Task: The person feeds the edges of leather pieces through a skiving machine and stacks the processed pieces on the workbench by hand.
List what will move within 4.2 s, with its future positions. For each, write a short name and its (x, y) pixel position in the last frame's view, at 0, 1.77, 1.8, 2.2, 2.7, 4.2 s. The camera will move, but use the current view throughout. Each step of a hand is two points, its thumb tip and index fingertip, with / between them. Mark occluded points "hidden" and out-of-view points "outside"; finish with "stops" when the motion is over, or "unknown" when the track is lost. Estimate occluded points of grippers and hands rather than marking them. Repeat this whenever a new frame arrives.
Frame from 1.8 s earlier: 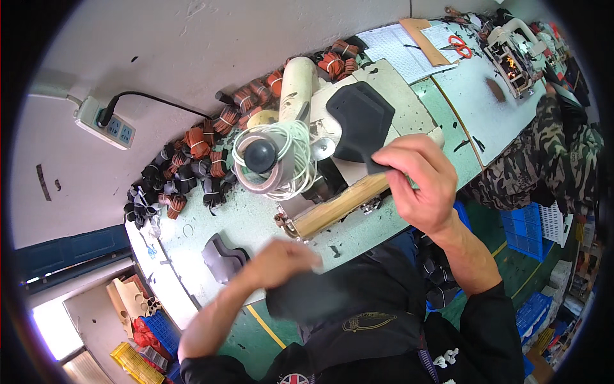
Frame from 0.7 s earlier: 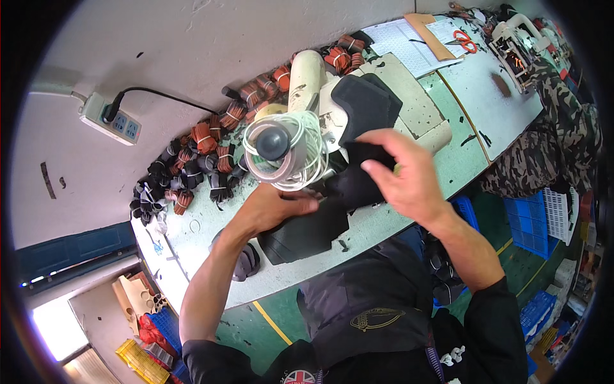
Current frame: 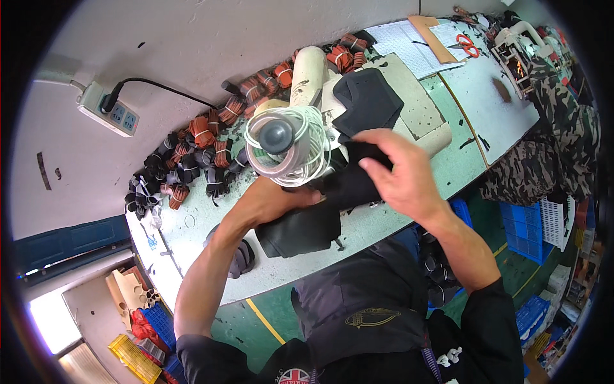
small bunch of black leather pieces: (299, 230) (292, 234) (290, 232) (303, 244) (283, 224) (359, 182)
black leather piece: (355, 179) (393, 106) (393, 106) (393, 106) (393, 106) hidden
left hand: (316, 201)/(313, 179) (303, 214)/(301, 210) (301, 210)/(300, 209) (313, 219)/(310, 217) (297, 204)/(296, 198) (309, 200)/(307, 195)
right hand: (367, 164)/(363, 141) (391, 168)/(390, 158) (385, 174)/(383, 163) (328, 229)/(323, 204) (355, 197)/(354, 178) (371, 172)/(370, 152)

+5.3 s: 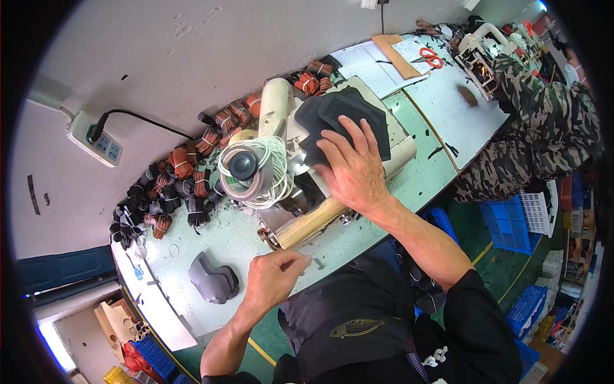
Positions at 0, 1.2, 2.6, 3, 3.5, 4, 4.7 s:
stack of black leather pieces: (336, 120) (336, 120) (336, 120) (336, 120) (336, 120) (351, 129) (325, 124)
small bunch of black leather pieces: (357, 113) (358, 129) (358, 129) (358, 129) hidden hidden hidden
black leather piece: hidden (310, 254) (281, 249) (267, 240) (354, 133) (364, 128) hidden
left hand: (307, 260)/(303, 262) (294, 279)/(291, 267) (276, 232)/(274, 230) (271, 218)/(269, 210) (303, 257)/(299, 256) (362, 207)/(344, 177) (340, 148)/(312, 133)
right hand: (324, 164)/(328, 153) (350, 266)/(336, 269) (311, 247)/(304, 237) (329, 214)/(326, 194) (368, 167)/(358, 161) (387, 132)/(401, 107) (336, 123)/(340, 109)

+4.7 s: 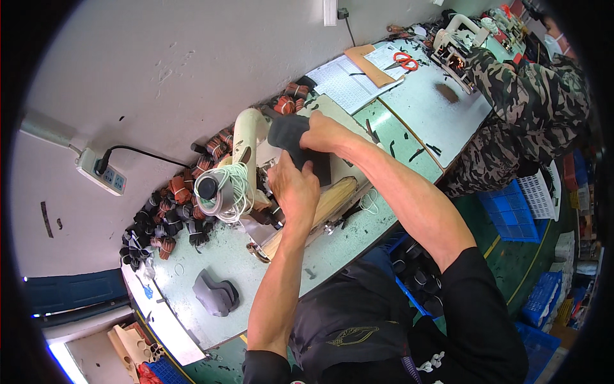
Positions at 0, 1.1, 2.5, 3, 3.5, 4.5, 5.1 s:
stack of black leather pieces: (299, 144) (359, 213) (393, 197) stops
stack of dark grey leather pieces: (216, 294) (216, 294) (240, 303) (263, 330) (269, 317) (277, 273) (279, 263)
left hand: (313, 165)/(287, 154) (366, 226)/(354, 209) (245, 305)/(233, 295) (224, 328)/(229, 280) (219, 320)/(215, 269) (267, 252)/(264, 240) (264, 240)/(258, 242)
right hand: (308, 142)/(312, 128) (373, 205)/(362, 188) (285, 315)/(278, 292) (278, 317)/(262, 307) (280, 310)/(268, 294) (299, 274)/(292, 260) (300, 258)/(293, 249)

